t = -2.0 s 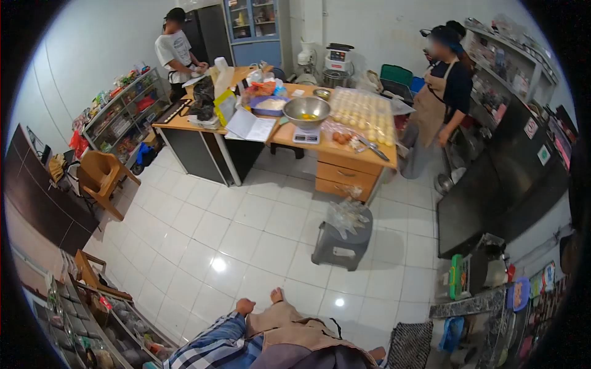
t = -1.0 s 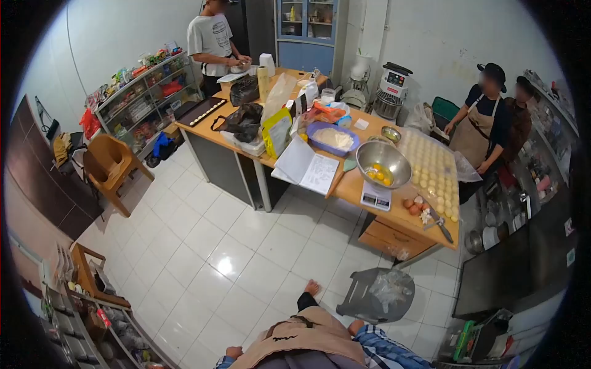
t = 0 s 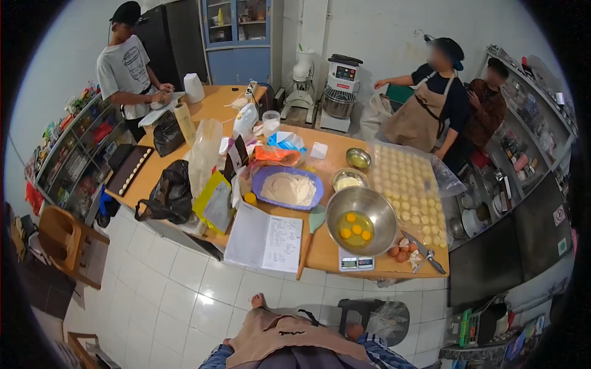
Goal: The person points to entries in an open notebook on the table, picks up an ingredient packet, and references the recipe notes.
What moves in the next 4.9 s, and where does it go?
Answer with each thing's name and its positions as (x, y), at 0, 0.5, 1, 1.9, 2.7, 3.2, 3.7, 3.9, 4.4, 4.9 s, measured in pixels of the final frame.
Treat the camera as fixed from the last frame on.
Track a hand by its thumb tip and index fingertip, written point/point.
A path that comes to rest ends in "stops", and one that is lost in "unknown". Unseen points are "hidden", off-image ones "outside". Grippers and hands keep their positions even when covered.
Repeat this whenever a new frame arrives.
left hand: (238, 342)/(234, 341) (209, 290)/(208, 292) (207, 293)/(205, 291) (207, 284)/(205, 288) (216, 287)/(212, 290) (217, 289)/(213, 290) (214, 287)/(210, 289) stops
right hand: (348, 324)/(351, 329) (312, 299)/(316, 300) (304, 308)/(308, 310) (299, 314)/(302, 312) (324, 334)/(327, 335) (323, 344)/(333, 345) (299, 331)/(305, 328) (300, 332)/(302, 326) (302, 325)/(307, 321) (296, 324)/(301, 319)

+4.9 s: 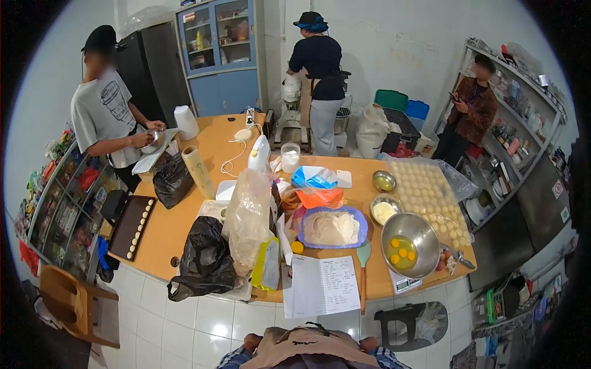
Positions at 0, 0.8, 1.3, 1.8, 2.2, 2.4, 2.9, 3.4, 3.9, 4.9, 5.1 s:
left hand: (266, 338)/(260, 341) (264, 339)/(258, 342) (261, 337)/(255, 341) (236, 347)/(234, 345) (191, 339)/(195, 337) (206, 322)/(209, 321) (286, 298)/(287, 306) (288, 295)/(286, 296) (295, 296)/(293, 296) (309, 290)/(312, 287) (313, 291)/(316, 291)
right hand: (356, 350)/(359, 344) (356, 347)/(358, 347) (437, 311)/(430, 311) (364, 245)/(365, 244) (357, 236)/(357, 234) (366, 231)/(366, 230) (355, 253)/(355, 253) (350, 256)/(350, 256) (345, 271)/(347, 268) (361, 290)/(363, 287) (360, 294)/(363, 291)

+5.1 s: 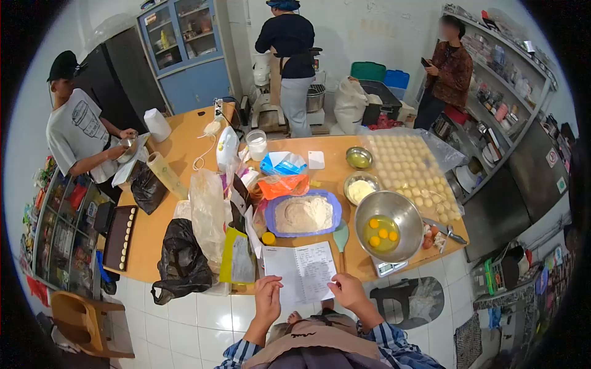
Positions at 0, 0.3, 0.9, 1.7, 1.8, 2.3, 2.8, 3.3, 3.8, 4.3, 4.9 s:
left hand: (278, 286)/(281, 286) (275, 286)/(278, 288) (283, 288)/(282, 290) (284, 292)/(281, 286) (289, 291)/(284, 281) (309, 283)/(306, 288) (354, 269)/(346, 270) (356, 270)/(348, 268) (354, 258)/(345, 257) (348, 254)/(339, 257) (349, 252)/(341, 254)
right hand: (330, 285)/(334, 282) (323, 284)/(327, 279) (323, 281)/(327, 275) (406, 255)/(407, 255) (411, 264)/(413, 265) (419, 262)/(421, 263) (446, 232)/(447, 231) (426, 220)/(426, 218) (434, 189)/(434, 186) (422, 174)/(422, 174) (429, 190)/(428, 190)

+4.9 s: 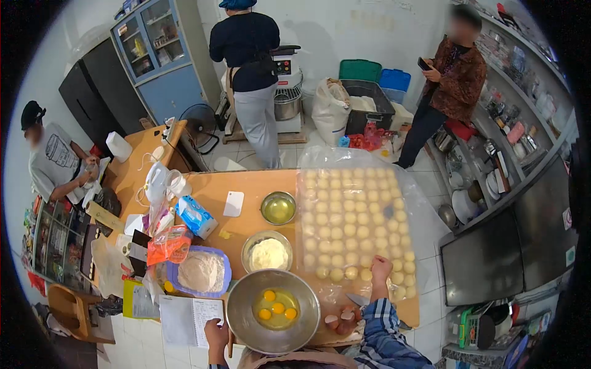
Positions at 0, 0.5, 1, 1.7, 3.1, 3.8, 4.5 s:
left hand: (226, 323)/(219, 322) (227, 333)/(220, 330) outside/(232, 367) outside/(183, 366) (77, 273)/(75, 258) (99, 286)/(90, 270) (101, 293)/(91, 283)
right hand: (374, 257)/(373, 256) (401, 287)/(402, 286) outside outside (184, 331)/(190, 325) (194, 331)/(200, 329) (271, 352)/(282, 340)

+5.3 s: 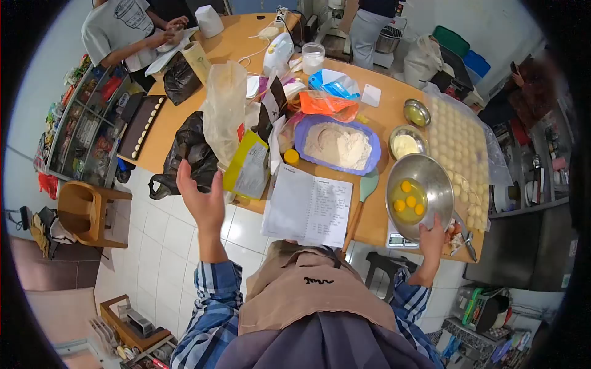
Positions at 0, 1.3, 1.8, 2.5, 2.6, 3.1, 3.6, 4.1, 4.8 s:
left hand: (220, 174)/(188, 162) (277, 225)/(278, 212) (277, 224)/(277, 210) stops
right hand: (423, 224)/(437, 210) (353, 227)/(352, 217) (326, 222)/(322, 200) (326, 220)/(327, 197) (326, 220)/(328, 197) (326, 220)/(324, 195) (326, 219)/(329, 195) (327, 220)/(331, 197) (398, 255)/(410, 242)

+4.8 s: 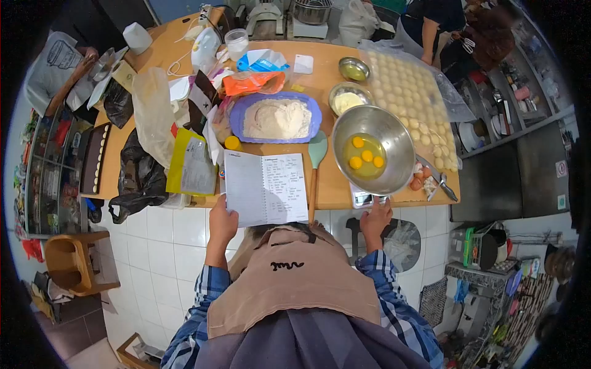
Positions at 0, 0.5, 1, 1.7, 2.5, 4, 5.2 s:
clear ingredient packet with pink top: (222, 121) (222, 121) (222, 121) (222, 121) (177, 135) (186, 234) (199, 229)
left hand: (231, 212)/(226, 196) (236, 214)/(226, 198) (238, 215)/(223, 202) (225, 112)/(216, 115) (131, 132)/(130, 144) (155, 257)/(166, 263) (167, 250)/(177, 254)
right hand: (369, 213)/(377, 196) (373, 211)/(377, 194) (371, 216)/(375, 195) (370, 216)/(376, 196) (373, 215)/(375, 196) (374, 218)/(376, 196) (393, 221)/(405, 210)

